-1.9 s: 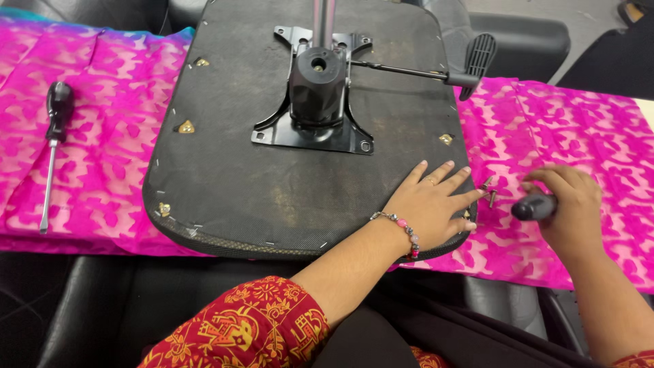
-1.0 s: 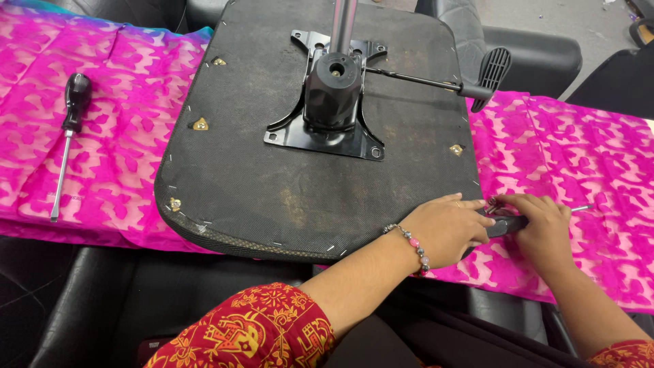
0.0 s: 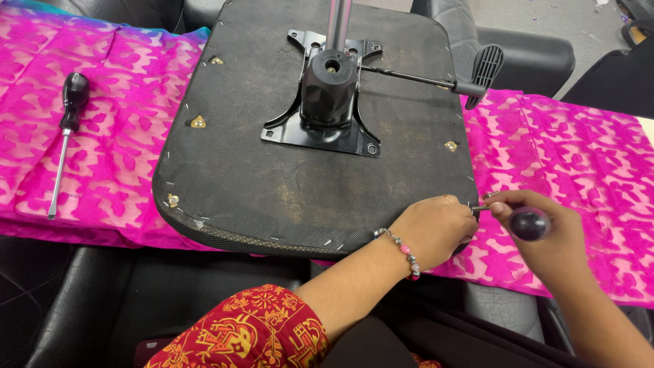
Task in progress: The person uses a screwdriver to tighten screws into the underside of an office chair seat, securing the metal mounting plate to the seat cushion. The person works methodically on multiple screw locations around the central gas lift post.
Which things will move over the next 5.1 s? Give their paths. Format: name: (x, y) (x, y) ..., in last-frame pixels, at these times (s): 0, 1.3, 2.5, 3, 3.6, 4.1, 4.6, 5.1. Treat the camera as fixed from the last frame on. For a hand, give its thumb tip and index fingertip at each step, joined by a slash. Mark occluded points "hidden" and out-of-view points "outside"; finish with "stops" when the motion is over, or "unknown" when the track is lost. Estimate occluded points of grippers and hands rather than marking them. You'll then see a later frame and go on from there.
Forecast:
black-handled Phillips screwdriver: (535, 222) (500, 235) (500, 224) (529, 211) (444, 173) (428, 168) (436, 171) (436, 171)
left hand: (465, 237)/(465, 240) (470, 223)/(476, 210) (473, 215)/(477, 204) (470, 218)/(474, 213) (468, 219)/(471, 214) (470, 218)/(472, 215) (472, 221)/(470, 197) (473, 229)/(477, 195)
right hand: (492, 208)/(492, 201) (473, 225)/(478, 217) (486, 229)/(483, 208) (491, 220)/(493, 215) (442, 180)/(431, 165) (442, 168)/(435, 152) (484, 232)/(474, 213) (474, 231)/(474, 215)

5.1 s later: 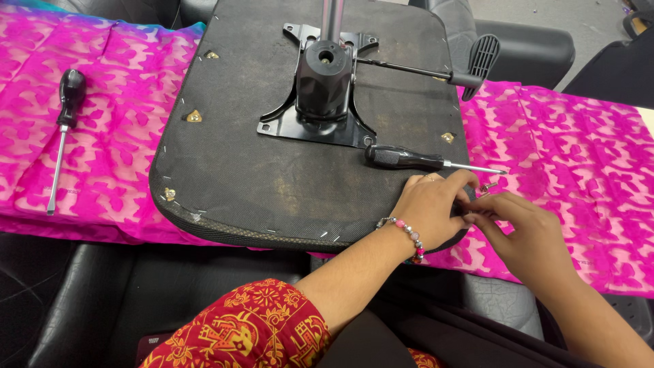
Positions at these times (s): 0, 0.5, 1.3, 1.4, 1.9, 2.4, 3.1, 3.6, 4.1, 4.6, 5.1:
left hand: (471, 220)/(474, 186) (459, 214)/(473, 183) (468, 218)/(472, 183) (471, 216)/(474, 179) (471, 214)/(467, 178) (466, 213)/(470, 173) (466, 213)/(468, 183) (460, 222)/(472, 179) (467, 216)/(471, 185) (466, 213)/(467, 190) (464, 217)/(471, 180)
right hand: (471, 221)/(471, 206) (462, 212)/(470, 207) (473, 220)/(466, 204) (465, 216)/(475, 212) (462, 218)/(469, 201) (462, 205)/(482, 217) (465, 220)/(477, 205) (460, 212)/(469, 211) (464, 217)/(472, 205) (468, 212)/(500, 235) (461, 220)/(470, 207)

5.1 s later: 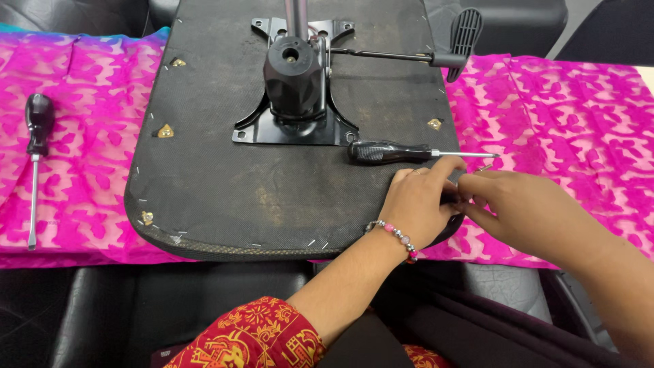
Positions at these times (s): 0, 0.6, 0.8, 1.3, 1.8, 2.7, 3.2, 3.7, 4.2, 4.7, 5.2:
black-handled Phillips screwdriver: (422, 152) (422, 152) (422, 152) (440, 133) (587, 143) (534, 152) (526, 133) (521, 151) (525, 166) (543, 164) (518, 153)
left hand: (459, 207)/(463, 168) (465, 212)/(458, 193) (464, 208)/(459, 200) (461, 206)/(463, 200) (469, 204)/(461, 200) (466, 209)/(463, 199) (467, 206)/(465, 196) (468, 208)/(463, 197) (465, 205)/(472, 194) (469, 205)/(465, 198) (476, 213)/(462, 195)
right hand: (457, 210)/(465, 196) (469, 164)/(477, 176) (441, 151)/(432, 126) (455, 145)/(459, 134) (532, 151)/(534, 148) (490, 177)/(506, 164) (510, 163)/(504, 139) (486, 172)/(511, 156) (487, 177)/(510, 167) (495, 176)/(503, 149) (493, 178)/(506, 145)

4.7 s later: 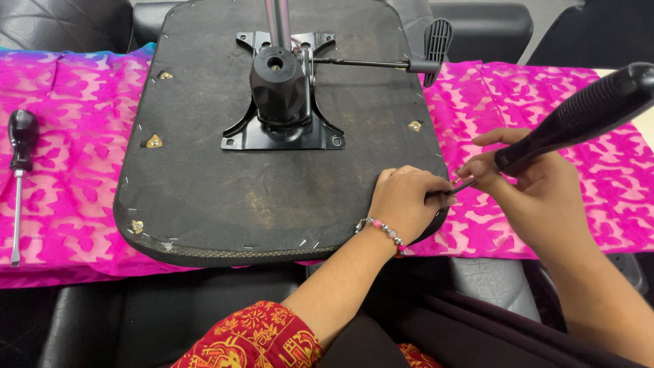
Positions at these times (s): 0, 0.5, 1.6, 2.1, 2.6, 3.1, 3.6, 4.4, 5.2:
black-handled Phillips screwdriver: (516, 155) (493, 147) (518, 157) (512, 152) (518, 142) (509, 165) (510, 153) (489, 152) (498, 154)
right hand: (474, 169)/(480, 144) (473, 171)/(482, 140) (474, 175)/(464, 171) (461, 173)/(459, 162) (468, 173)/(469, 166) (467, 180)/(463, 154) (470, 166)/(468, 152) (464, 176)/(467, 165) (469, 181)/(465, 173)

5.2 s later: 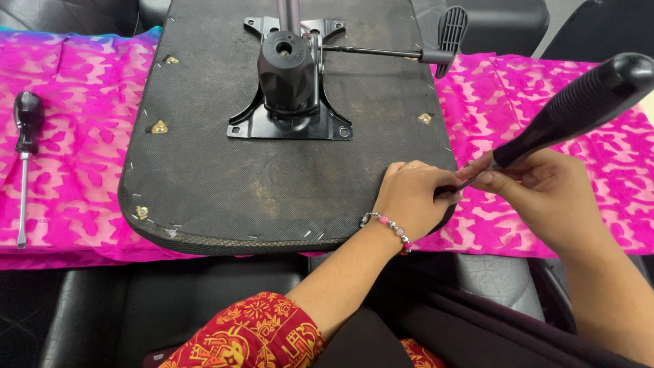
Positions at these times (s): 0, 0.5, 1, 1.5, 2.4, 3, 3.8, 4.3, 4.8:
black-handled Phillips screwdriver: (513, 151) (523, 148) (521, 154) (523, 150) (511, 147) (508, 156) (505, 140) (496, 156) (504, 148)
right hand: (481, 178)/(477, 170) (475, 178)/(466, 170) (472, 175)/(477, 169) (482, 173)/(479, 165) (476, 172)/(464, 162) (468, 175)/(475, 162) (482, 176)/(465, 169) (466, 182)/(464, 173) (467, 171)/(478, 152)

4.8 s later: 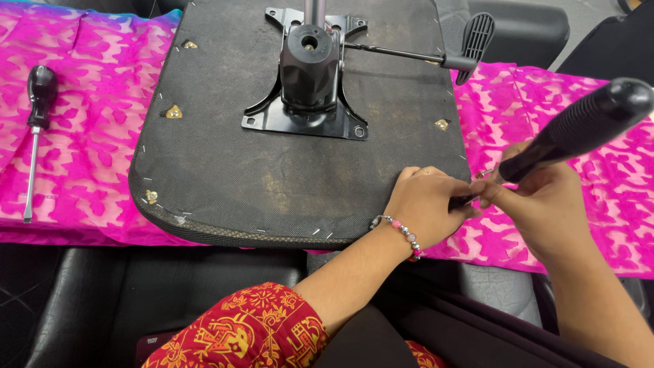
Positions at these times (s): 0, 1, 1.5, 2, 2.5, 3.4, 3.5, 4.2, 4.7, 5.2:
black-handled Phillips screwdriver: (521, 165) (510, 163) (511, 165) (523, 167) (505, 166) (508, 167) (506, 170) (495, 172) (522, 176) (518, 183)
left hand: (475, 210)/(472, 193) (468, 200)/(471, 197) (473, 204)/(469, 200) (473, 208)/(470, 195) (467, 205)/(464, 203) (469, 207)/(468, 204) (468, 208)/(467, 208) (469, 212)/(468, 210) (473, 220)/(472, 211) (479, 224)/(473, 214)
right hand: (482, 185)/(494, 166) (486, 188)/(477, 180) (479, 186)/(478, 166) (485, 191)/(489, 182) (489, 191)/(483, 173) (488, 193)/(482, 181) (487, 194)/(482, 185) (475, 194)/(478, 172) (501, 191)/(511, 170) (521, 192)/(512, 161)

